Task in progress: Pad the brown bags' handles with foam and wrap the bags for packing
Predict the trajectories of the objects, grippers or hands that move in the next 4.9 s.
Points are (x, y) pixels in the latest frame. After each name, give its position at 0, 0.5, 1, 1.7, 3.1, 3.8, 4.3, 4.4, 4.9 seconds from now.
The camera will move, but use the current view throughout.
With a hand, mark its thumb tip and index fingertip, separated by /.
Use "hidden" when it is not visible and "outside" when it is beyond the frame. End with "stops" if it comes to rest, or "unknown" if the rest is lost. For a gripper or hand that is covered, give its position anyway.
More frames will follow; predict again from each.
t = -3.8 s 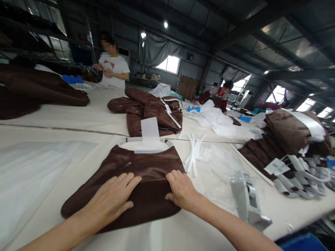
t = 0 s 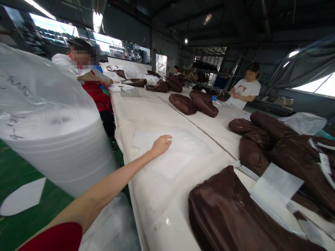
brown leather handbag: (236, 220) (256, 248) outside (263, 231) hidden (264, 227) (276, 241) (276, 239) (267, 245)
wide white foam sheet: (170, 148) (167, 146) (195, 187) outside hidden outside outside outside outside
left hand: (187, 153)/(186, 144) (170, 137)/(167, 129) unknown

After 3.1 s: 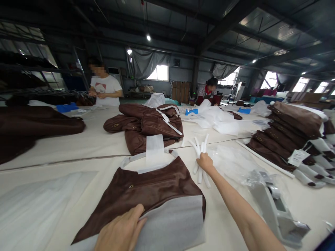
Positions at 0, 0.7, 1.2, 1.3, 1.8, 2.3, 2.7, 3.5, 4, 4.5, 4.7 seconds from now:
brown leather handbag: hidden (149, 193) (156, 192) (155, 192) (153, 203) (152, 203) (157, 205) (148, 203) (148, 205) (147, 219) (149, 214)
narrow white foam wrapping strip: (155, 150) (155, 150) (155, 150) (155, 150) (155, 150) (155, 150) (155, 150) (154, 154) (156, 152) (158, 196) (160, 193)
wide white foam sheet: hidden (148, 248) (153, 239) (155, 236) outside outside stops
white foam tube: (202, 162) (241, 178) outside (150, 244) (154, 242) hidden hidden hidden hidden hidden hidden
right hand: (196, 157)/(198, 156) (239, 210)/(234, 200) outside outside outside/(135, 250) (191, 225)/(173, 214) (196, 239)/(174, 235) (157, 149)/(158, 148) (152, 153)/(154, 154) (167, 212)/(151, 211) (163, 222)/(151, 217)

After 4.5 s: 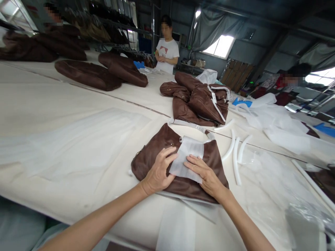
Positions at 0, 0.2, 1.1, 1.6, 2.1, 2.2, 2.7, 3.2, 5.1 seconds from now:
brown leather handbag: (178, 167) (179, 167) (181, 167) (182, 167) (189, 163) stops
narrow white foam wrapping strip: (187, 158) (190, 159) (190, 165) (191, 169) (191, 167) (193, 167) (193, 170) (191, 170) hidden
left hand: (172, 170)/(179, 160) (173, 173)/(181, 174) (169, 195)/(183, 177) (162, 199)/(186, 182) (179, 184)/(180, 186) (180, 181)/(177, 187) (178, 180)/(181, 181) (180, 174)/(173, 181) unknown
right hand: (194, 173)/(183, 164) (189, 177)/(181, 168) (186, 244)/(169, 227) (184, 223)/(177, 216) (186, 176)/(196, 184) (186, 174)/(197, 183) (198, 185)/(197, 192) (198, 179)/(202, 189) outside

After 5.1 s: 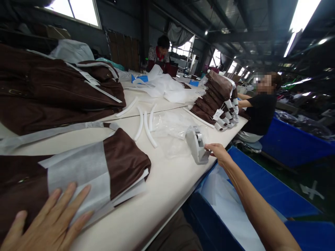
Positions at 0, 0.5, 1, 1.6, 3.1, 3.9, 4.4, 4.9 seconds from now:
narrow white foam wrapping strip: hidden hidden (82, 179) (84, 189) hidden hidden (84, 187) (86, 196)
piece of clear tape: (205, 147) (209, 157) (196, 185) (88, 181) (99, 172) (99, 172) (99, 172) hidden
piece of clear tape: hidden hidden hidden hidden (206, 146) (210, 157) (147, 191) (61, 202)
right hand: (204, 139)/(204, 142) (213, 158)/(214, 162) (196, 188)/(204, 196) (101, 178)/(103, 183) (206, 144)/(207, 149) (208, 158)/(212, 165) (147, 192)/(158, 197) (75, 194)/(78, 198)

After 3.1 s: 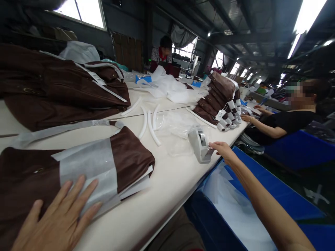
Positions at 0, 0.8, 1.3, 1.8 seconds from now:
narrow white foam wrapping strip: hidden hidden (93, 180) (95, 189)
piece of clear tape: (209, 145) (213, 156) (154, 185) (72, 193)
right hand: (209, 143)/(210, 149) (211, 157)/(215, 164) (153, 185)/(164, 191) (85, 186)/(88, 190)

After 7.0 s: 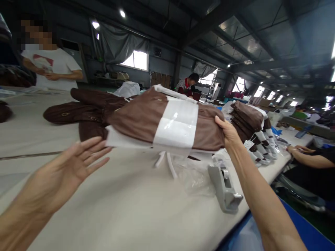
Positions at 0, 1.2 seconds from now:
brown leather handbag: (167, 124) (202, 145)
narrow white foam wrapping strip: (177, 125) (195, 143)
wide white foam sheet: (131, 142) (201, 156)
right hand: (212, 118)/(212, 116) (151, 143)/(151, 139)

